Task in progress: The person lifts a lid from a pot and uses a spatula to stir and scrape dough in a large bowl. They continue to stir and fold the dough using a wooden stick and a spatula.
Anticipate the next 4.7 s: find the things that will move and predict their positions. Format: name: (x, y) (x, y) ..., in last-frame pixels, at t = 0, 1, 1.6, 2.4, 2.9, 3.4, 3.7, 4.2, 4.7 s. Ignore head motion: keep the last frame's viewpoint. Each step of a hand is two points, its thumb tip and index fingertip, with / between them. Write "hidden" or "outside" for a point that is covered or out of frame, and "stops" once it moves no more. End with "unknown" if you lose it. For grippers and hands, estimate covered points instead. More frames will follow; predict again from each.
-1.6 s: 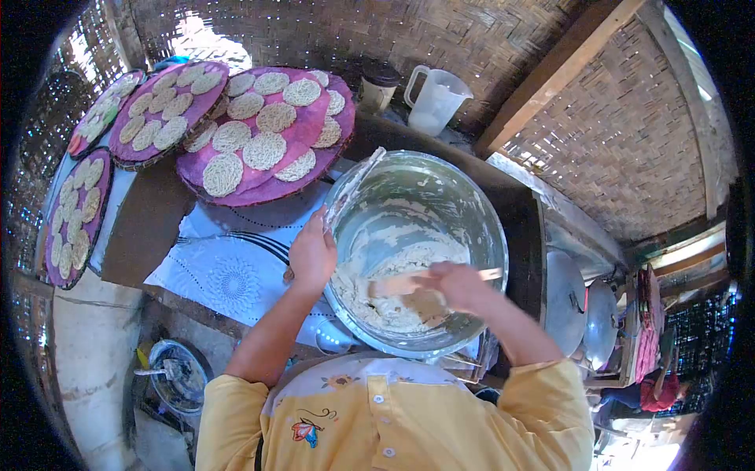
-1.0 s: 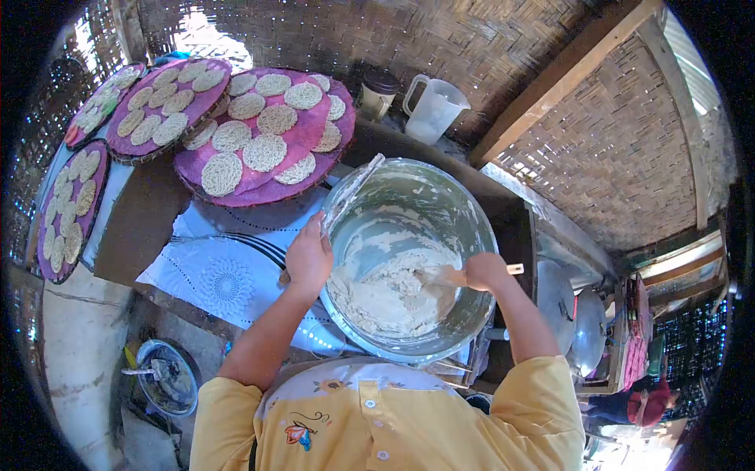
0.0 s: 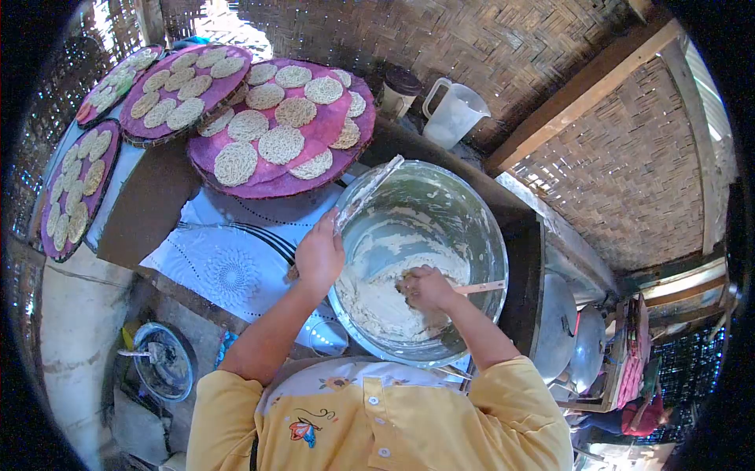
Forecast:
wooden spatula: (465, 288) (465, 288) (462, 295) (479, 282) (467, 303) (442, 330) (423, 335) (422, 331) (412, 310)
lump of white dough: (389, 301) (402, 297) (397, 300) (402, 294) (401, 296) (401, 301) (403, 301) (403, 297) (406, 294)
right hand: (411, 294)/(407, 288) (500, 244)/(497, 236) (472, 295)/(472, 293) (490, 280)/(490, 278) (475, 308)/(475, 310) (438, 336)/(438, 336) (423, 343)/(427, 339) (424, 340)/(426, 330) (428, 321)/(438, 320)

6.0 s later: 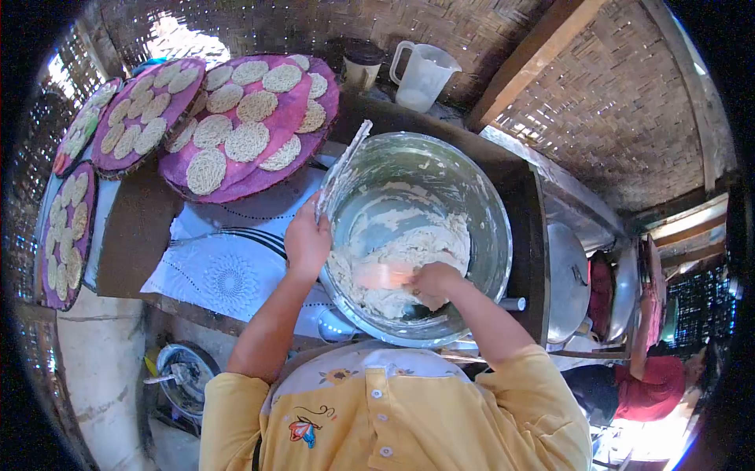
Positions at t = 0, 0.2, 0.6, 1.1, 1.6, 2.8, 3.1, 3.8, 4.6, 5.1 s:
wooden spatula: (399, 277) (445, 258) (371, 294) (461, 270) (422, 302) (442, 262) (421, 315) (388, 250) (396, 260) (498, 241)
right hand: (417, 281)/(430, 281) (451, 262)/(463, 260) (381, 305)/(390, 303) (470, 276)/(478, 273) (417, 312)/(419, 308) (450, 270)/(462, 269) (439, 319)/(444, 319) (393, 264)/(406, 264) (405, 273)/(419, 273) (513, 250)/(516, 252)

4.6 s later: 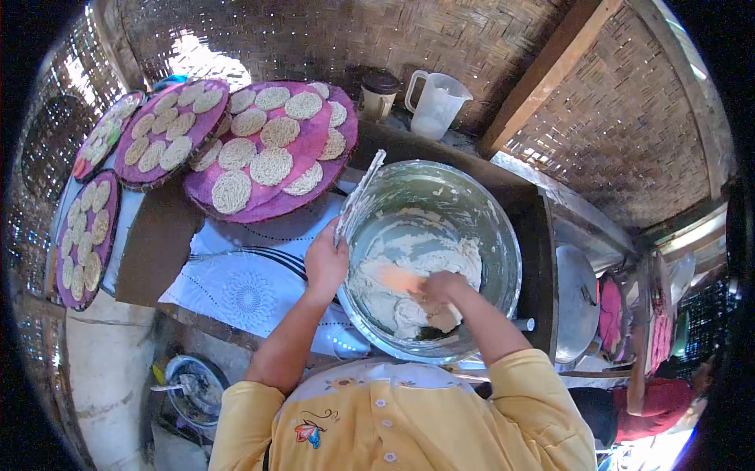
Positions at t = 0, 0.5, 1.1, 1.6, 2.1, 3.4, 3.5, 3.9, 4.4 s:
wooden spatula: (410, 283) (507, 264) (434, 293) (415, 289) (500, 284) (422, 258) (417, 258) (434, 262) (417, 261)
right hand: (418, 295)/(432, 294) (521, 272)/(524, 274) (449, 303)/(455, 304) (425, 296)/(435, 297) (505, 296)/(512, 301) (424, 264)/(427, 260) (420, 265)/(422, 260) (460, 288)/(450, 271) (444, 284)/(426, 269)

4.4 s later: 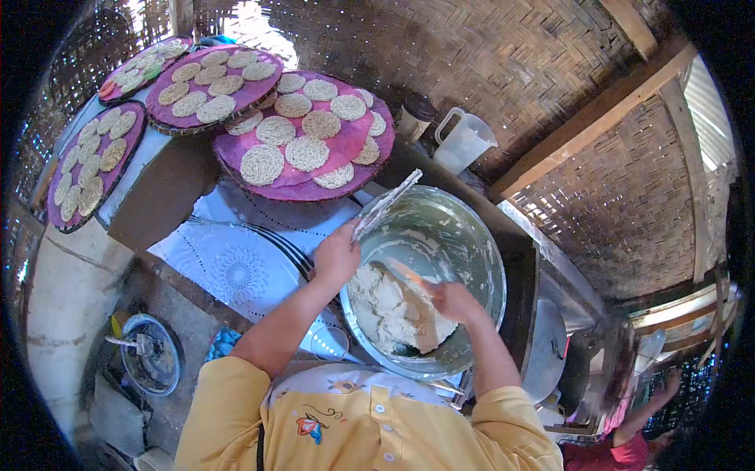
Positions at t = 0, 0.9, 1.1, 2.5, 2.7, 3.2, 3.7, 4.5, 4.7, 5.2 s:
wooden spatula: (415, 279) (481, 322) (479, 336) (418, 298) (396, 306) (461, 310) (438, 299) (440, 302) (437, 282) (422, 312)
right hand: (435, 305)/(421, 288) (488, 346)/(489, 343) (485, 349)/(488, 355) (421, 328)/(423, 323) (403, 345)/(404, 341) (473, 316)/(474, 318) (443, 302)/(448, 304) (472, 327)/(457, 310) (452, 298)/(444, 287) (436, 334)/(432, 315)

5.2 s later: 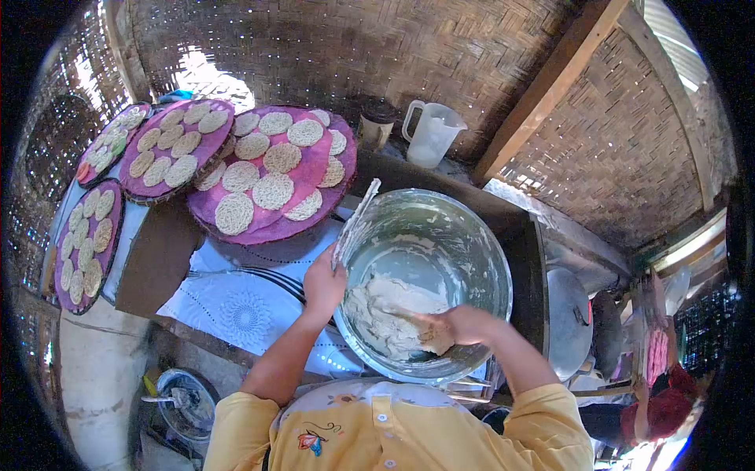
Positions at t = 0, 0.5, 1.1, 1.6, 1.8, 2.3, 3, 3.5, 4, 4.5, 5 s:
wooden spatula: (422, 318) (448, 289) (426, 271) (402, 267) (417, 245) (412, 315) (469, 286) (477, 272) (466, 288) (472, 302) (427, 300)
right hand: (440, 338)/(433, 319) (450, 300)/(450, 307) (440, 281)/(440, 289) (417, 276)/(413, 274) (436, 255)/(436, 253) (435, 340)/(429, 332) (478, 295)/(480, 300) (494, 269)/(496, 269) (477, 290)/(478, 290) (474, 301)/(480, 301) (426, 300)/(427, 295)

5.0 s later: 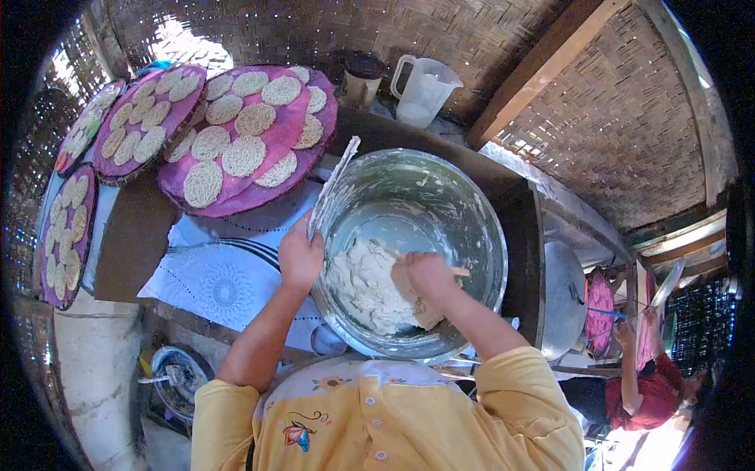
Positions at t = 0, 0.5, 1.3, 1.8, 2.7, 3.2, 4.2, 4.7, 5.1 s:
wooden spatula: (415, 271) (482, 276) (454, 305) (446, 298) (390, 241) (417, 295) (400, 265) (386, 291) (418, 262)
right hand: (414, 271)/(416, 265) (497, 277)/(497, 275) (450, 309)/(460, 305) (460, 299)/(456, 298) (399, 233)/(405, 229) (428, 289)/(434, 285) (407, 269)/(424, 263) (396, 293)/(405, 284) (430, 267)/(446, 262)

